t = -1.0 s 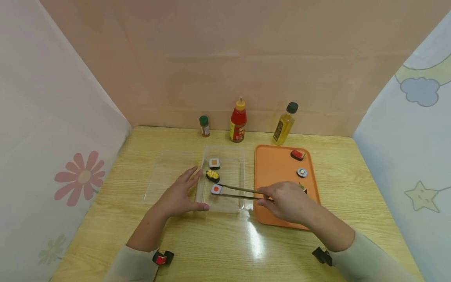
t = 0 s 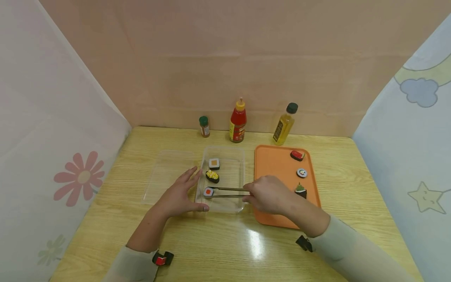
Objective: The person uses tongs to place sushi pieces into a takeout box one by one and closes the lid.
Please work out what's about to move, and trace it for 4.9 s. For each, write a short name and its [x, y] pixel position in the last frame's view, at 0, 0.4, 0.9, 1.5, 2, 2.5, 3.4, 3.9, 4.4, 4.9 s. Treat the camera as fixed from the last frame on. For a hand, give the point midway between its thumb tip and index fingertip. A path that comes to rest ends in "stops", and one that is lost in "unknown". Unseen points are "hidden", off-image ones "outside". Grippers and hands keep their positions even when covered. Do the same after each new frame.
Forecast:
metal tongs: [234, 193] [235, 193] [242, 193] [254, 189] [261, 189] [271, 184] [292, 179] [303, 175] [314, 172] [321, 170]
right hand: [247, 199] [247, 200] [254, 200] [268, 197] [276, 197] [290, 195] [311, 191] [323, 188] [334, 183] [340, 181]

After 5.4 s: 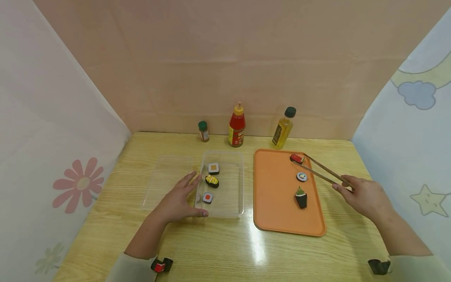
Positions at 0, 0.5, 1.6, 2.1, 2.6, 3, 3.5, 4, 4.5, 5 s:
metal tongs: [324, 172] [323, 174] [318, 175] [312, 174] [305, 171] [297, 168] [285, 164] [273, 163] [264, 162] [258, 160]
red-topped oval sushi: [297, 159] [297, 159] [290, 160] [282, 161] [274, 158] [266, 158] [253, 158] [241, 157] [232, 160] [228, 161]
right hand: [345, 184] [341, 184] [338, 186] [333, 185] [326, 181] [319, 178] [307, 175] [294, 171] [282, 167] [276, 163]

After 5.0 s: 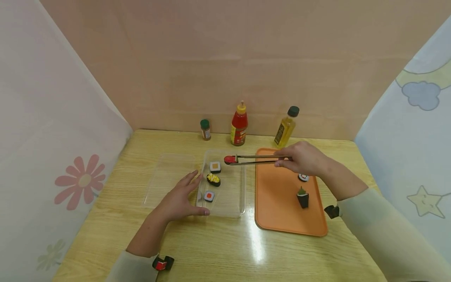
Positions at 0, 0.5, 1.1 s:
metal tongs: [260, 160] [255, 159] [249, 158]
right hand: [279, 163] [271, 162] [264, 161]

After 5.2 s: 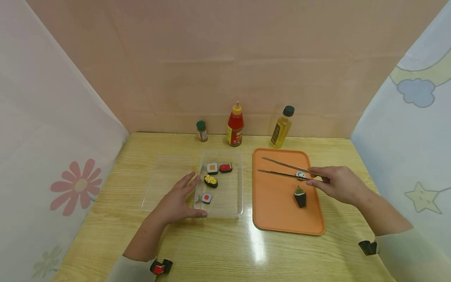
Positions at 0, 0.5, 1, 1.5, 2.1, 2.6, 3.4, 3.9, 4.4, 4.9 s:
metal tongs: [293, 171] [303, 174] [313, 179] [325, 184] [334, 190] [334, 190] [328, 186] [321, 183] [311, 180] [300, 177]
round white smiley sushi roll: [301, 175] [301, 175] [301, 175] [301, 175] [301, 175] [300, 176] [294, 173] [287, 171] [277, 170] [266, 168]
right hand: [314, 180] [324, 185] [333, 190] [346, 195] [355, 201] [355, 202] [350, 198] [343, 195] [332, 190] [321, 186]

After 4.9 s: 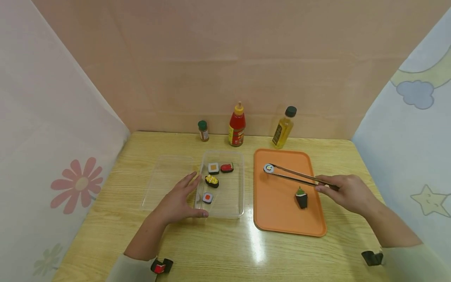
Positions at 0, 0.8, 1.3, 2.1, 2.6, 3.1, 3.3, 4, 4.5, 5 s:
metal tongs: [302, 177] [287, 171] [276, 169] [260, 172] [253, 171] [247, 171] [246, 170] [246, 169] [250, 169] [256, 170]
round white smiley sushi roll: [268, 168] [253, 165] [243, 165] [228, 172] [225, 175] [223, 178] stops
right hand: [323, 187] [308, 180] [297, 177] [277, 177] [270, 173] [262, 174] [262, 174] [261, 173] [264, 172] [271, 173]

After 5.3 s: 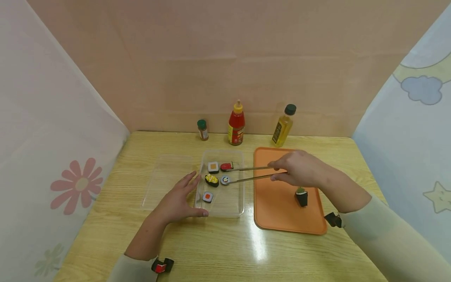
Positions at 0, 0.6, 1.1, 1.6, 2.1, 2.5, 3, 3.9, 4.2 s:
metal tongs: [258, 172] [262, 176] [269, 177] [281, 181] [291, 184] [297, 189] [307, 195] [324, 204] [329, 209]
right hand: [274, 176] [281, 181] [290, 184] [305, 192] [315, 196] [322, 202] [332, 209] [345, 221] [351, 225]

